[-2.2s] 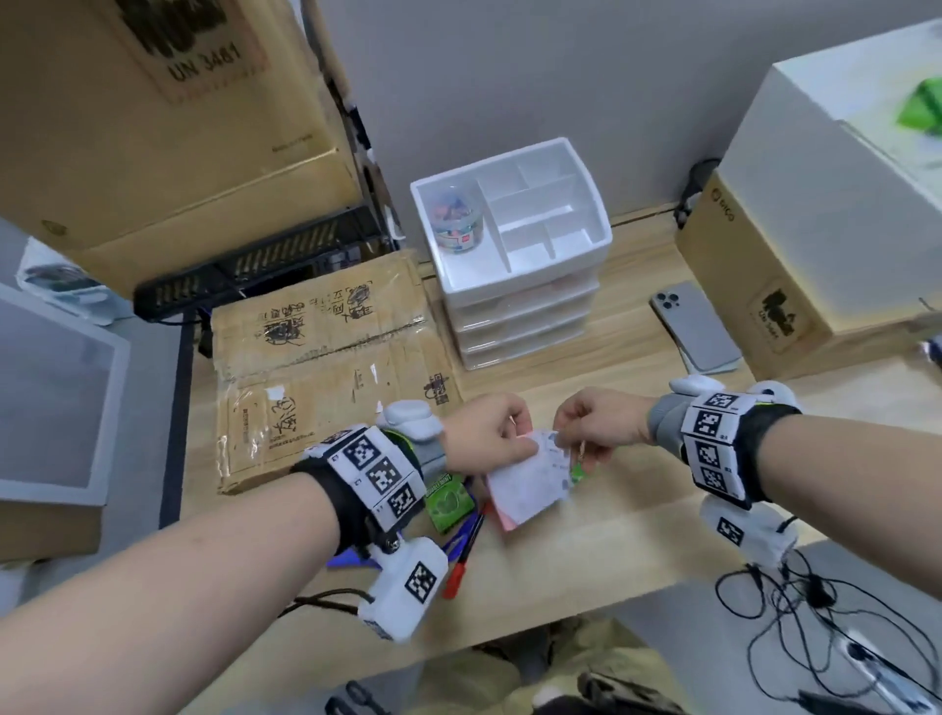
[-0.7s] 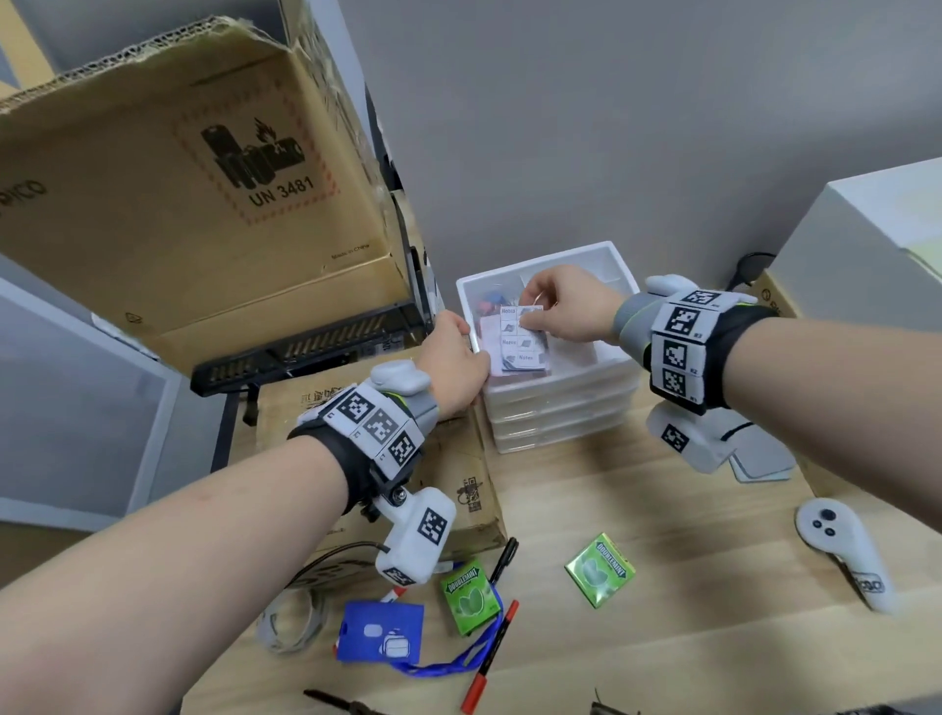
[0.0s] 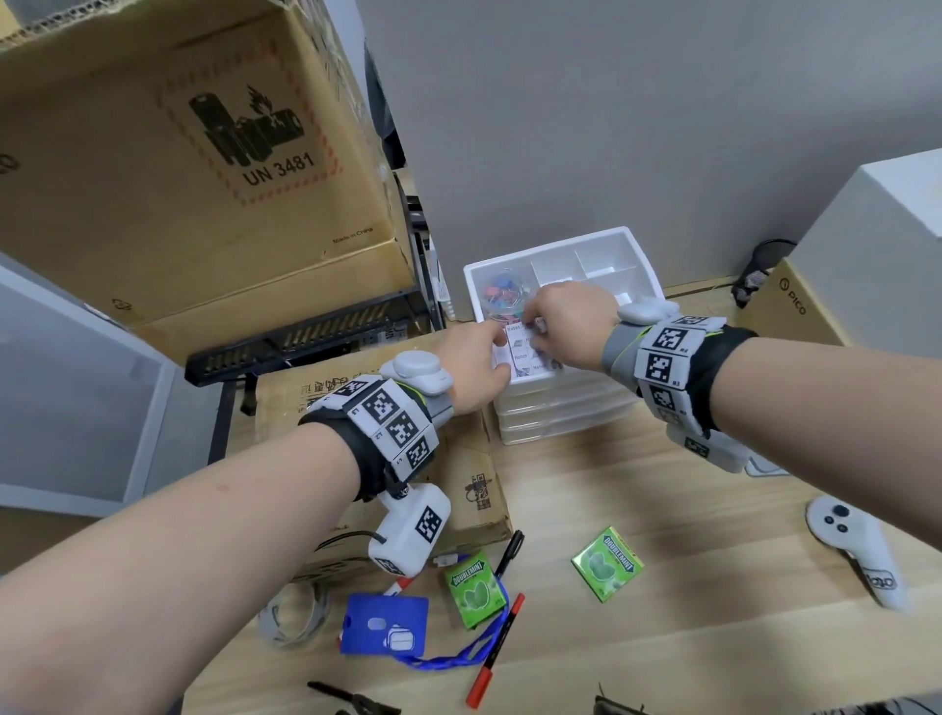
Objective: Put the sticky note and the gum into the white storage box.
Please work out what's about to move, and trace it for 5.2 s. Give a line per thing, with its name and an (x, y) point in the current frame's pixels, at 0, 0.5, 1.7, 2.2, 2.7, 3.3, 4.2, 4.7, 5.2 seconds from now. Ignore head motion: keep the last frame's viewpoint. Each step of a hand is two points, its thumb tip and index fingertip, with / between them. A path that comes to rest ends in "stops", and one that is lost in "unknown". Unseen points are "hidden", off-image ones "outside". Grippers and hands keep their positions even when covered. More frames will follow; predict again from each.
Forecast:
green gum pack: (475, 588) (475, 588) (482, 587) (493, 599) (593, 531) (591, 421) (602, 485) (584, 428) (557, 429)
green gum pack: (608, 563) (608, 563) (566, 574) (552, 575) (601, 565) (578, 432) (584, 495) (582, 441) (558, 440)
lower clear plastic drawer: (568, 423) (568, 423) (568, 423) (568, 423) (568, 423) (568, 423) (579, 446) stops
left hand: (506, 358)/(503, 338) (508, 399)/(513, 405) (476, 620)/(460, 573) (496, 651)/(474, 571) (595, 601)/(571, 532) (499, 341)/(469, 327) (496, 348)/(490, 361) (497, 345)/(491, 356) (493, 342)/(485, 351)
right hand: (537, 328)/(532, 332) (525, 381)/(525, 369) (566, 591)/(572, 560) (547, 578)/(544, 577) (584, 555)/(575, 542) (602, 428)/(582, 411) (599, 486)/(587, 478) (591, 415)/(587, 408) (577, 414)/(580, 419)

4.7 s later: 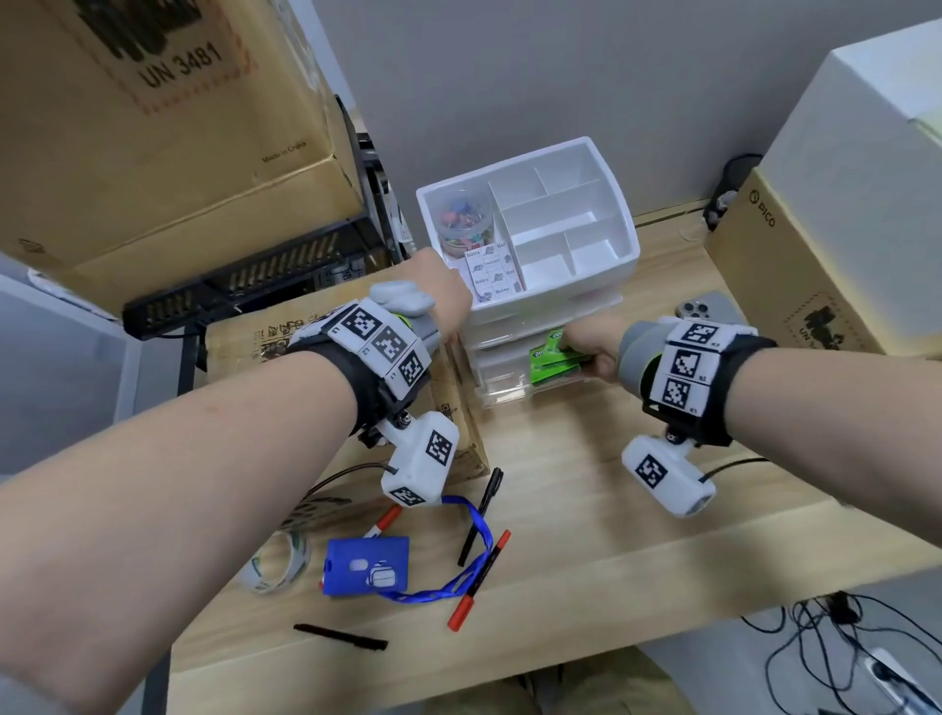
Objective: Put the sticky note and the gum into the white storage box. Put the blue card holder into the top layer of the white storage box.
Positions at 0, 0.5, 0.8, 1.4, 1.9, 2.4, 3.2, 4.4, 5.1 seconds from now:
green gum pack: (553, 357) (525, 359) (526, 358) (526, 358) (526, 358) hidden hidden hidden hidden
green gum pack: (553, 372) (527, 372) hidden hidden hidden hidden hidden hidden hidden
blue card holder with lanyard: (367, 566) (367, 566) (367, 566) (367, 566) (367, 566) (367, 566) (367, 566) (377, 581) (469, 584)
left hand: (455, 271)/(450, 284) (452, 269)/(445, 281) (455, 271)/(446, 280) (452, 270)/(443, 281) (447, 272)/(442, 281) (449, 271)/(438, 276) (474, 463)/(457, 461) (355, 608)/(376, 513) (514, 519)/(478, 522)
right hand: (561, 343)/(556, 335) (545, 343)/(548, 346) (541, 354)/(544, 361) (521, 394)/(533, 398) (534, 412)/(541, 403) (526, 371)/(527, 379) (514, 543)/(506, 545) (471, 537)/(477, 546) (536, 479)/(495, 502)

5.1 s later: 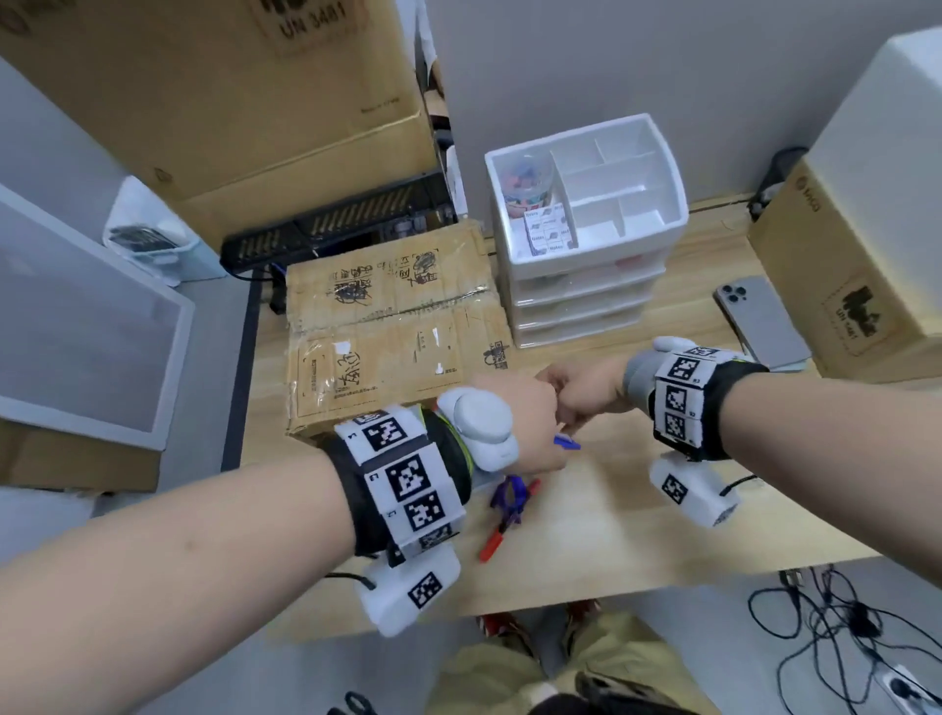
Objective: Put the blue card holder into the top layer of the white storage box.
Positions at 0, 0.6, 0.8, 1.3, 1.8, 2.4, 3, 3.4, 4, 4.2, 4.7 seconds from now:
blue card holder with lanyard: (512, 491) (599, 226) (596, 194) (562, 167) (557, 207) (539, 276) (492, 259) (487, 212) (519, 271) (506, 253) (481, 224)
left hand: (558, 436)/(527, 432) (617, 215)/(573, 223) (627, 180)/(602, 192) (539, 143)/(547, 166) (552, 169)/(558, 199) (536, 250)/(517, 266) (479, 241)/(470, 249) (466, 209)/(469, 219) (528, 248)/(517, 278) (520, 242)/(529, 267) (497, 241)/(512, 273)
right hand: (574, 418)/(537, 430) (578, 200)/(543, 231) (568, 171)/(540, 225) (565, 204)/(553, 243) (545, 264)/(568, 263) (564, 225)/(586, 235) (528, 181)/(553, 199) (489, 262)/(501, 273) (512, 287)/(526, 284) (504, 268)/(500, 272) (483, 243)/(512, 240)

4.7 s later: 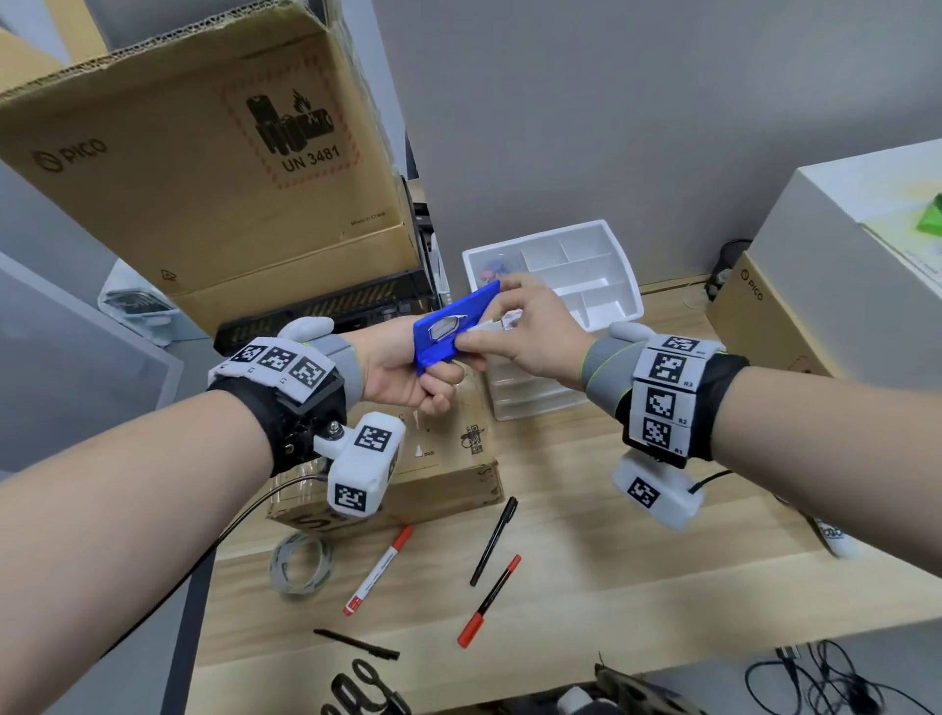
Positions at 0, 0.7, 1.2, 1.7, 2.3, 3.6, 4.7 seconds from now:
blue card holder with lanyard: (456, 324) (476, 349) (477, 349) (484, 335) (490, 322) (535, 286) (570, 275)
left hand: (470, 342)/(484, 370) (465, 337)/(476, 340) (479, 344)/(475, 353) (466, 322)/(462, 339) (471, 308)/(470, 338) (520, 286)/(528, 285) (554, 267)/(555, 249)
right hand: (458, 344)/(483, 340) (473, 342)/(484, 336) (474, 355)/(493, 348) (479, 330)/(490, 320) (489, 324)/(501, 320) (548, 266)/(549, 263) (598, 245)/(588, 237)

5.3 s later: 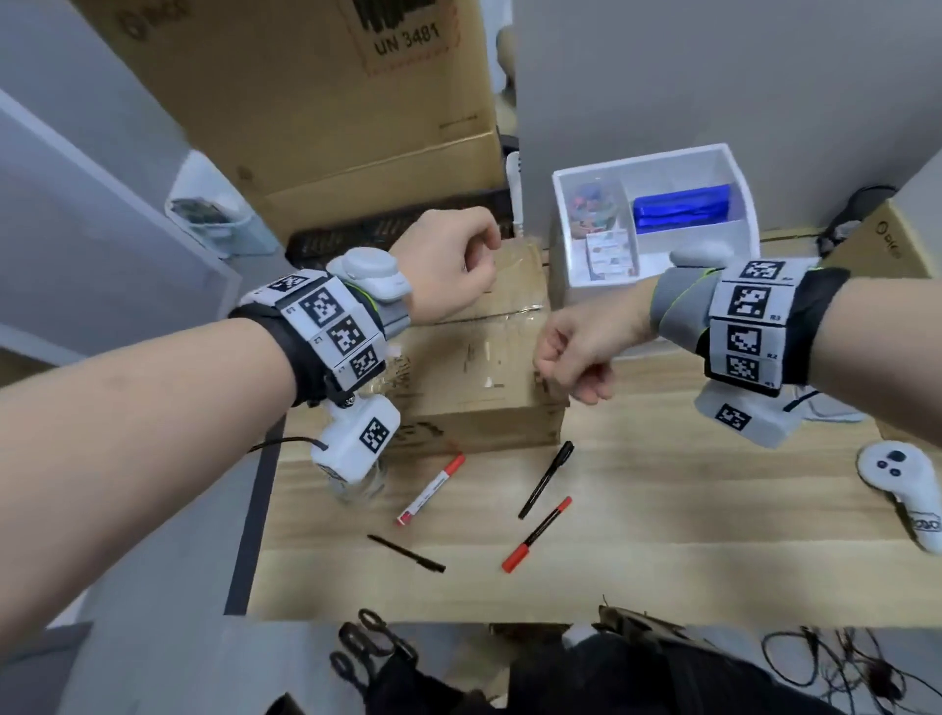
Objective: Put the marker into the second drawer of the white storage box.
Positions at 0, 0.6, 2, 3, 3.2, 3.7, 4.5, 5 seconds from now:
white marker with red cap: (431, 489) (431, 489) (602, 478) (675, 365) (698, 413) (657, 252) (697, 286) (697, 286)
black marker with red cap: (537, 534) (526, 543) (647, 496) (650, 389) (671, 435) (648, 263) (668, 285) (680, 298)
slim black marker: (546, 479) (546, 479) (639, 468) (653, 377) (675, 426) (627, 244) (651, 303) (651, 303)
upper clear plastic drawer: (640, 309) (640, 309) (640, 309) (655, 312) (668, 341) (697, 315) (697, 315) (678, 314)
left hand: (474, 263)/(484, 261) (336, 451)/(336, 460) (611, 484)/(605, 482) (594, 279)/(561, 244) (609, 298)/(566, 244) (571, 304)/(559, 248) (598, 289)/(561, 265) (570, 251)/(561, 242)
right hand: (565, 405)/(572, 395) (539, 539)/(534, 531) (609, 433)/(623, 458) (651, 339)/(675, 341) (667, 379)/(688, 378) (603, 266)/(633, 292) (617, 358)/(612, 358) (606, 374)/(603, 368)

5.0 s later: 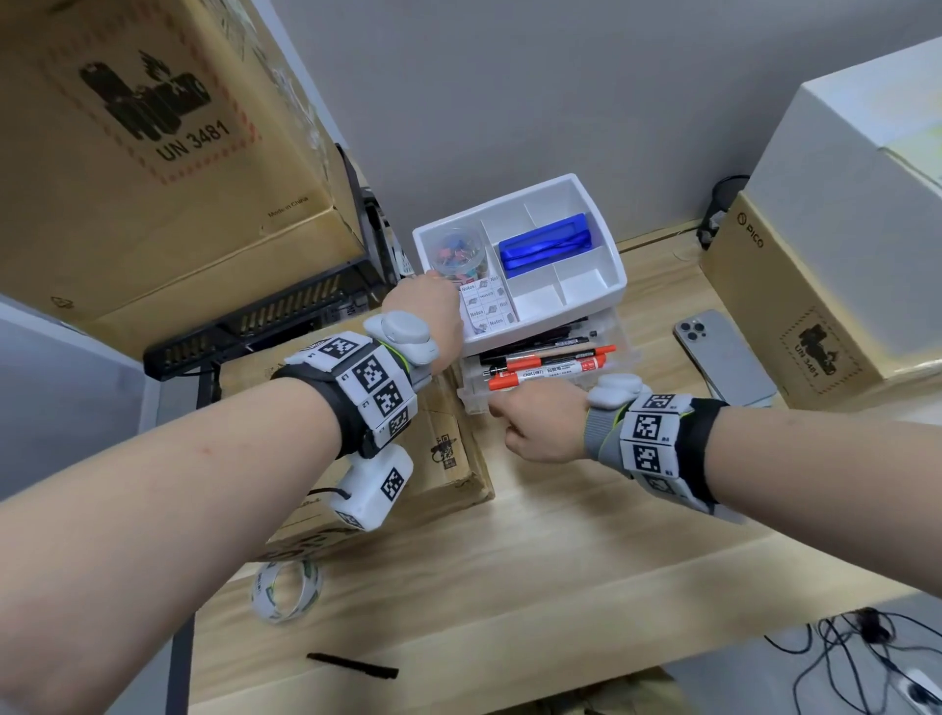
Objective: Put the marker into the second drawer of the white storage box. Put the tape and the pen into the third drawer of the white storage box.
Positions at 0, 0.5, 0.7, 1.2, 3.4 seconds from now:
black pen: (353, 665) (353, 665) (353, 665) (353, 665) (516, 558)
roll of clear tape: (286, 588) (286, 588) (286, 588) (286, 588) (396, 629)
upper clear plastic drawer: (549, 369) (548, 356) (543, 351) (531, 349) (539, 344)
left hand: (445, 309)/(436, 300) (444, 310)/(441, 308) (444, 313)/(440, 307) (445, 306)/(444, 304) (415, 607)/(417, 595)
right hand: (511, 426)/(510, 419) (551, 413)/(558, 401) (536, 393)/(551, 388) (518, 387)/(535, 382) (563, 564)/(559, 564)

